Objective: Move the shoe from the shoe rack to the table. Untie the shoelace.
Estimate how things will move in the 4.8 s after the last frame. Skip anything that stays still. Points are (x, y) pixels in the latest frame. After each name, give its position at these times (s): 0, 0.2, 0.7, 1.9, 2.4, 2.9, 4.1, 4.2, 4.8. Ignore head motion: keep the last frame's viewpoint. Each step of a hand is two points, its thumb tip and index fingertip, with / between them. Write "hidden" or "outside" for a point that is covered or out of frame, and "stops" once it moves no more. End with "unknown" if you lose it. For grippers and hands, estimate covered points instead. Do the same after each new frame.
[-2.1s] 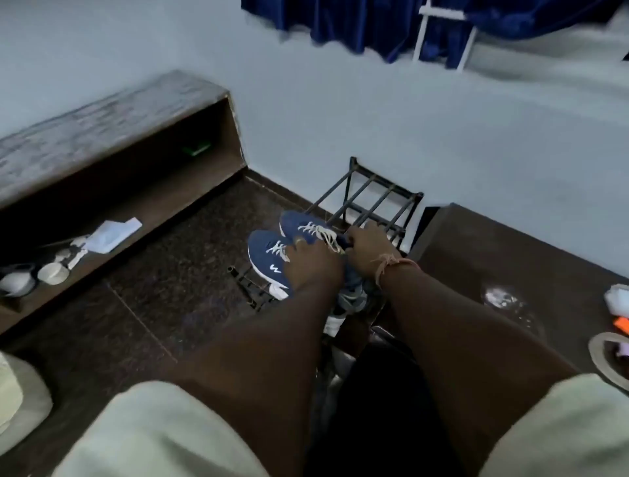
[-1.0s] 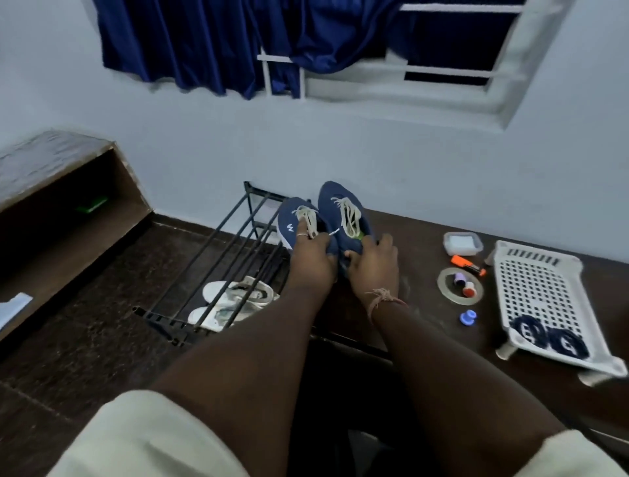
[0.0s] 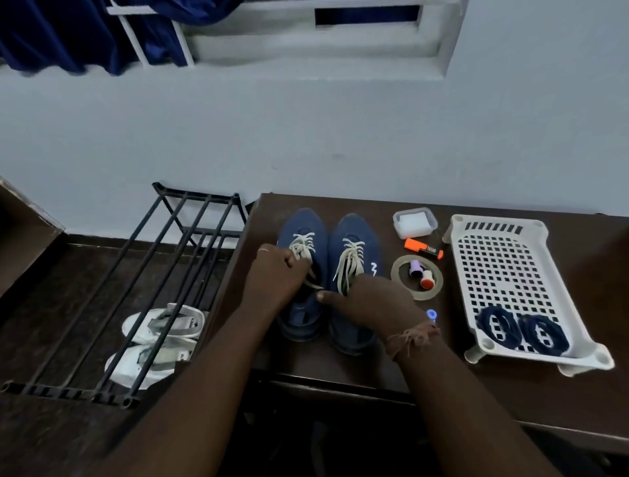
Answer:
blue sneaker: (303, 270) (300, 274) (291, 256) stops
blue sneaker: (354, 277) (353, 280) (353, 295) (354, 295) (353, 294) (346, 296) stops
white shoelace: (349, 264) (349, 264) (348, 277) (344, 268) (341, 261) (336, 261) (344, 253) (344, 250) (330, 264)
left hand: (303, 261)/(290, 280) (302, 247)/(293, 266) (341, 254)/(336, 266) (343, 210)/(326, 243) (296, 277)/(284, 256) (303, 235)/(309, 238) (333, 257)/(338, 252) (338, 254)/(344, 243) (309, 258)/(288, 225)
right hand: (319, 293)/(357, 304) (320, 297)/(358, 303) (329, 311)/(356, 326) (365, 283)/(369, 269) (363, 273)/(358, 263) (352, 274)/(348, 274) (348, 268)/(347, 275) (348, 261)/(344, 266) (341, 270)/(355, 269)

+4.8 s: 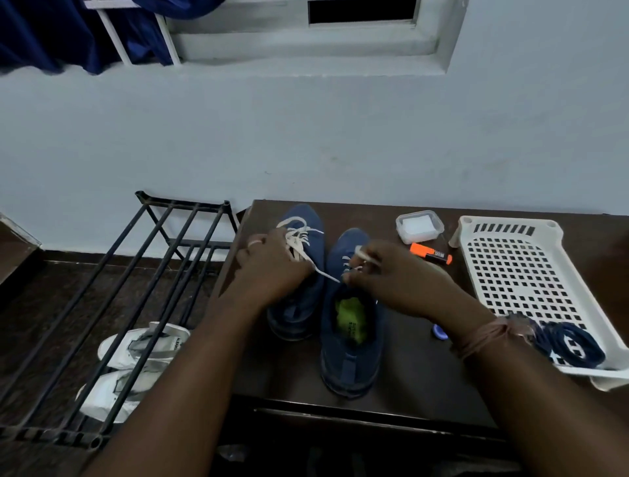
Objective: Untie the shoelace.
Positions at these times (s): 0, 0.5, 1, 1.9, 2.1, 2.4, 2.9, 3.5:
blue sneaker: (299, 268) (297, 259) (291, 242) stops
blue sneaker: (351, 310) (351, 314) (345, 323) stops
white shoelace: (334, 271) (339, 275) (350, 281) (361, 273) (359, 280) (356, 280) (341, 279) (335, 267)
left hand: (310, 266)/(285, 229) (289, 280)/(288, 224) (349, 301)/(333, 273) (362, 292)/(352, 282) (343, 265)/(349, 274) (363, 293)/(362, 280) (325, 225)/(329, 240) (325, 218)/(333, 227)
right hand: (347, 277)/(362, 276) (368, 299)/(355, 275) (360, 311)/(354, 294) (366, 299)/(371, 278) (366, 297)/(372, 282) (366, 297)/(374, 281) (365, 300)/(371, 282) (367, 300)/(364, 288)

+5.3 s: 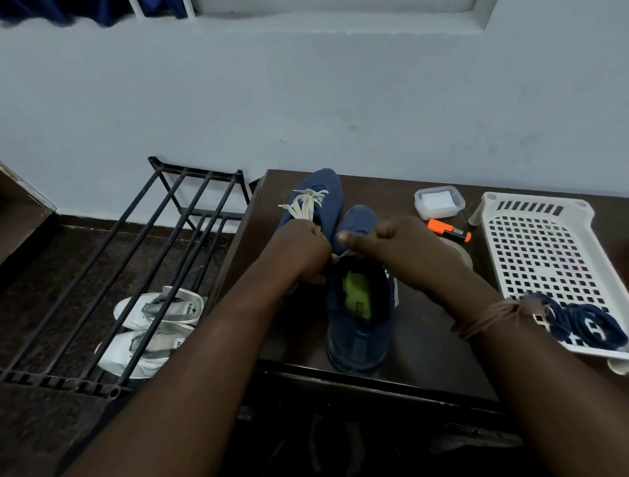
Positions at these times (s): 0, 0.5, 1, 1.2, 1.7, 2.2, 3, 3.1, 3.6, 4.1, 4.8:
white shoelace: (342, 253) (355, 247) (388, 262) (378, 263) (366, 263) (356, 255) (345, 248) (343, 250) (370, 250) (389, 243) (362, 252)
left hand: (323, 246)/(329, 245) (323, 247)/(325, 245) (326, 252)/(328, 249) (339, 248)/(343, 243) (350, 229)/(362, 226) (336, 195)/(331, 212) (328, 172)/(333, 179) (313, 160)/(307, 174) (355, 246)/(346, 249) (348, 244)/(343, 248) (335, 256)/(334, 229)
right hand: (339, 233)/(376, 262) (344, 252)/(362, 252) (416, 179)/(417, 188) (377, 210)/(370, 225) (379, 272)/(383, 262) (379, 266)/(387, 264) (371, 269)/(383, 251) (374, 266)/(372, 250) (385, 208)/(392, 241) (456, 161)/(447, 157) (387, 260)/(392, 253)

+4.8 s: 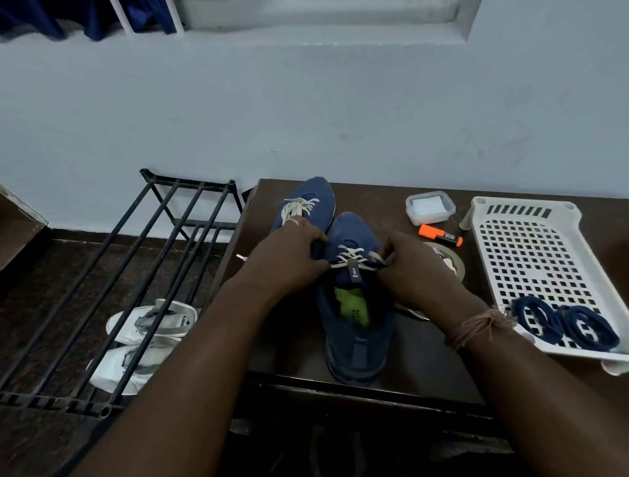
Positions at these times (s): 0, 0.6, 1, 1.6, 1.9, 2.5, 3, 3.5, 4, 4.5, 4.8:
blue sneaker: (304, 210) (295, 223) (278, 218) (274, 228) stops
white shoelace: (354, 260) (346, 257) (347, 257) (364, 256) (371, 254) (371, 252) (373, 250) (369, 252) (355, 251) (366, 257) (366, 231)
left hand: (327, 264)/(326, 238) (288, 268)/(299, 232) (285, 259)/(292, 222) (358, 272)/(364, 256) (351, 275)/(374, 259) (371, 269)/(370, 267) (372, 260)/(363, 271) (377, 264)/(364, 262) (333, 202)/(333, 212) (369, 235)/(369, 241) (347, 194)/(356, 193)

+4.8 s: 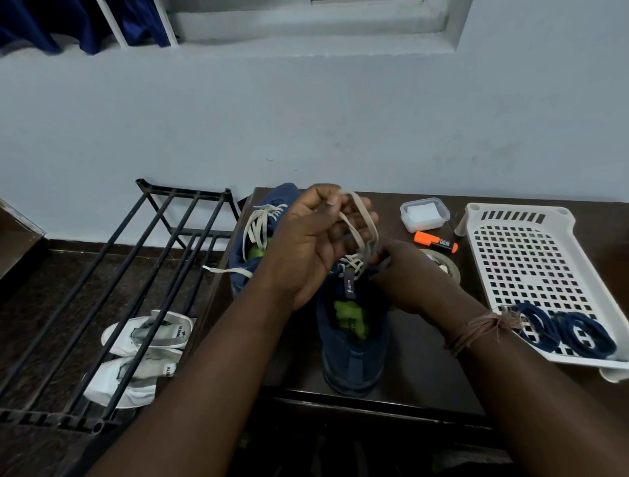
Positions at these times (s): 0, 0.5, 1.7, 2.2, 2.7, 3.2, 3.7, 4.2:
white shoelace: (358, 241) (350, 264) (336, 272) (345, 259) (344, 259) (347, 256) (350, 269) (357, 264)
left hand: (338, 204)/(347, 203) (327, 250)/(326, 247) (310, 269)/(305, 275) unknown
right hand: (375, 278)/(372, 266) (392, 268)/(391, 276) (342, 288)/(335, 271) (337, 220)/(342, 258) (348, 212)/(338, 240) (405, 163)/(379, 237) (358, 281)/(363, 272) (368, 269)/(376, 264)

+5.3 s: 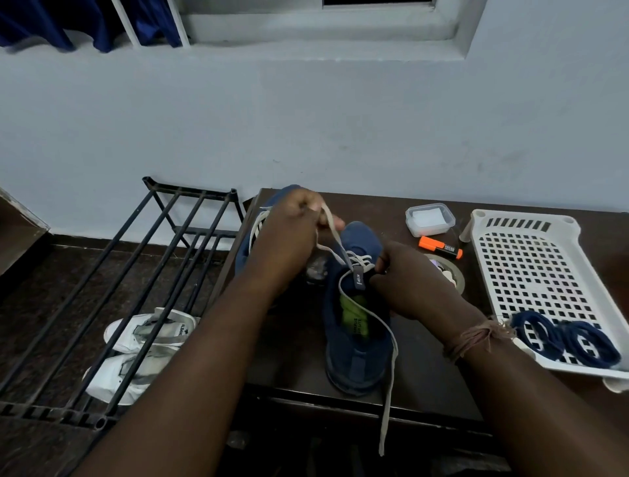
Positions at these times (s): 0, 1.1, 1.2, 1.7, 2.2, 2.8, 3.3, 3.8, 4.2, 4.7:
white shoelace: (349, 262) (349, 279) (351, 271) (354, 264) (350, 265) (349, 264) (349, 264) (357, 259) (354, 263) (370, 266)
left hand: (312, 207)/(325, 215) (354, 253)/(324, 246) (353, 261)/(334, 266) (340, 261)/(327, 271) (341, 260)/(329, 273) (339, 261)/(327, 273) (335, 262)/(324, 273) (345, 259)/(337, 261) (317, 259)/(322, 257) (361, 271)/(363, 260)
right hand: (372, 276)/(378, 271) (358, 287)/(356, 264) (357, 288)/(358, 262) (378, 266)/(367, 264) (356, 279)/(358, 270) (362, 275)/(361, 261) (365, 254)/(369, 253) (361, 250)/(378, 254) (390, 274)/(386, 268) (379, 268)/(375, 268)

